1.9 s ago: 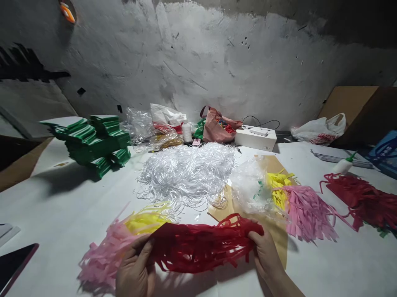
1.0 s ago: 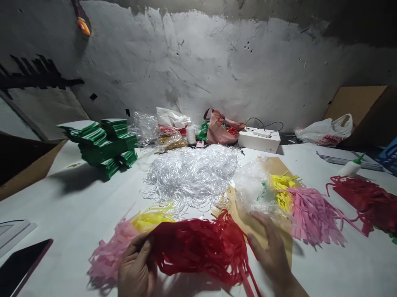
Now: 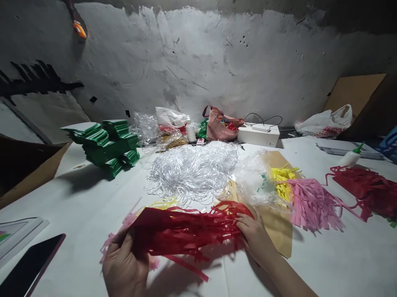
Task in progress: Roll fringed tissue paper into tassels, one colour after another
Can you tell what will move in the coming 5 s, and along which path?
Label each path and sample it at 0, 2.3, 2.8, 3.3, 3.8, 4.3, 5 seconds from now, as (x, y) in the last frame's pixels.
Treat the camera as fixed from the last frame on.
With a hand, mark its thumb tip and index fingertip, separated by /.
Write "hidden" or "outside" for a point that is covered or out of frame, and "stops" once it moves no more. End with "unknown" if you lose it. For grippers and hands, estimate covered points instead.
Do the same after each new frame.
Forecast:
stack of red fringed tissue paper: (180, 232) hidden hidden (165, 246) (210, 247) (210, 254) (210, 277)
tangle of loose red tissue strips: (231, 213) (223, 220) (232, 216) (228, 215) (231, 216) stops
right hand: (242, 231)/(230, 229) (232, 205)/(230, 197) (205, 275)/(195, 248) (226, 220)/(219, 214) (206, 253)/(200, 243) (209, 251)/(202, 252) (202, 260)/(212, 263)

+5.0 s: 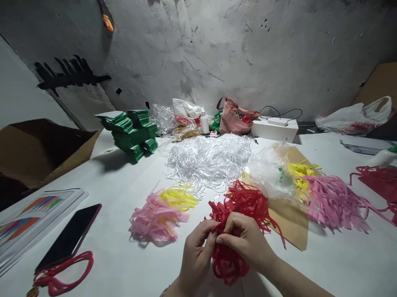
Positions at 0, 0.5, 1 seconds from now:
right hand: (218, 237)/(228, 240) (222, 233)/(216, 230) (226, 227)/(216, 236)

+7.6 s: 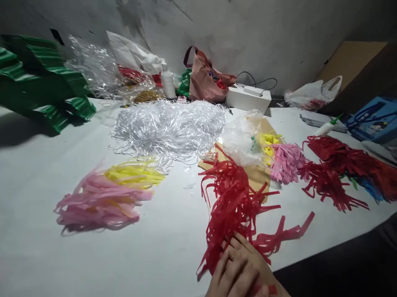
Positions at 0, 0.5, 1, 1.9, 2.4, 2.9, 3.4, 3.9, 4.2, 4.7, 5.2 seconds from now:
red fringed tissue sheet: (231, 231) (233, 240) (248, 252) (242, 247) (252, 236) (248, 239) (261, 242) (255, 233) (247, 235) (252, 228) (250, 230)
right hand: (230, 263)/(219, 250) (255, 261)/(242, 255) (276, 266)/(264, 265) (255, 264)/(246, 261) (271, 287)/(253, 277) (265, 260)/(252, 251) (286, 244)/(282, 215) (272, 260)/(258, 249) (273, 254)/(259, 249) (267, 244)/(260, 244) (263, 235)/(260, 243)

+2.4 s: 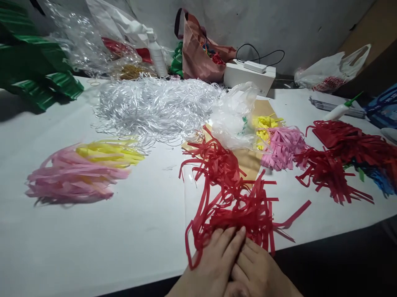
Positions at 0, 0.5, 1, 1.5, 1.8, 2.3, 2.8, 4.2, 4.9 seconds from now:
red fringed tissue sheet: (226, 223) (221, 225) (237, 229) (230, 219) (220, 221) (227, 215) (223, 216) (215, 216) (222, 219)
left hand: (253, 289)/(247, 230) (196, 236)/(218, 222) (216, 249)/(224, 229) (213, 242)/(225, 228) (197, 228)/(201, 215) (211, 237)/(218, 220) (208, 226)/(214, 221) (196, 215)/(199, 204) (206, 227)/(213, 230)
right hand: (233, 276)/(221, 263) (235, 247)/(224, 238) (267, 233)/(266, 204) (241, 249)/(228, 237) (244, 243)/(230, 236) (237, 232)/(231, 231) (235, 223)/(232, 230) (233, 228)/(224, 224) (238, 222)/(235, 227)

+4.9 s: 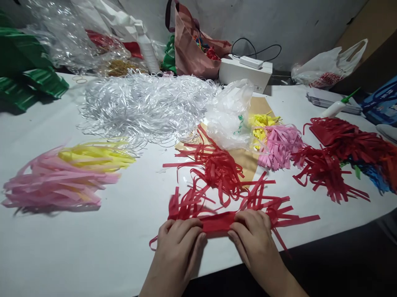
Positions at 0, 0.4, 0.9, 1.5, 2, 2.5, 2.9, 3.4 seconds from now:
red fringed tissue sheet: (217, 224) (213, 221) (209, 222) (214, 236) (218, 231) (212, 238) (218, 245) (225, 241)
left hand: (200, 234)/(208, 236) (195, 218)/(196, 229) (193, 221)/(196, 221) (200, 238)/(203, 244) (194, 224)/(196, 231) (204, 243)/(212, 243) (208, 243)/(209, 251) (208, 238)/(212, 244)
right hand: (234, 227)/(231, 232) (229, 207)/(233, 218) (223, 226)/(214, 227) (233, 233)/(229, 237) (242, 219)/(235, 217) (219, 237)/(215, 242) (241, 247)/(228, 246) (246, 244)/(240, 243)

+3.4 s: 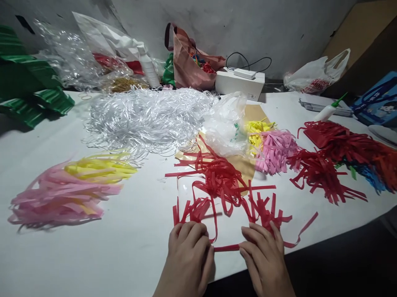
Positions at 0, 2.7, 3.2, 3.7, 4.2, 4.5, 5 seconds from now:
red fringed tissue sheet: (226, 248) hidden hidden (227, 161) (224, 173) stops

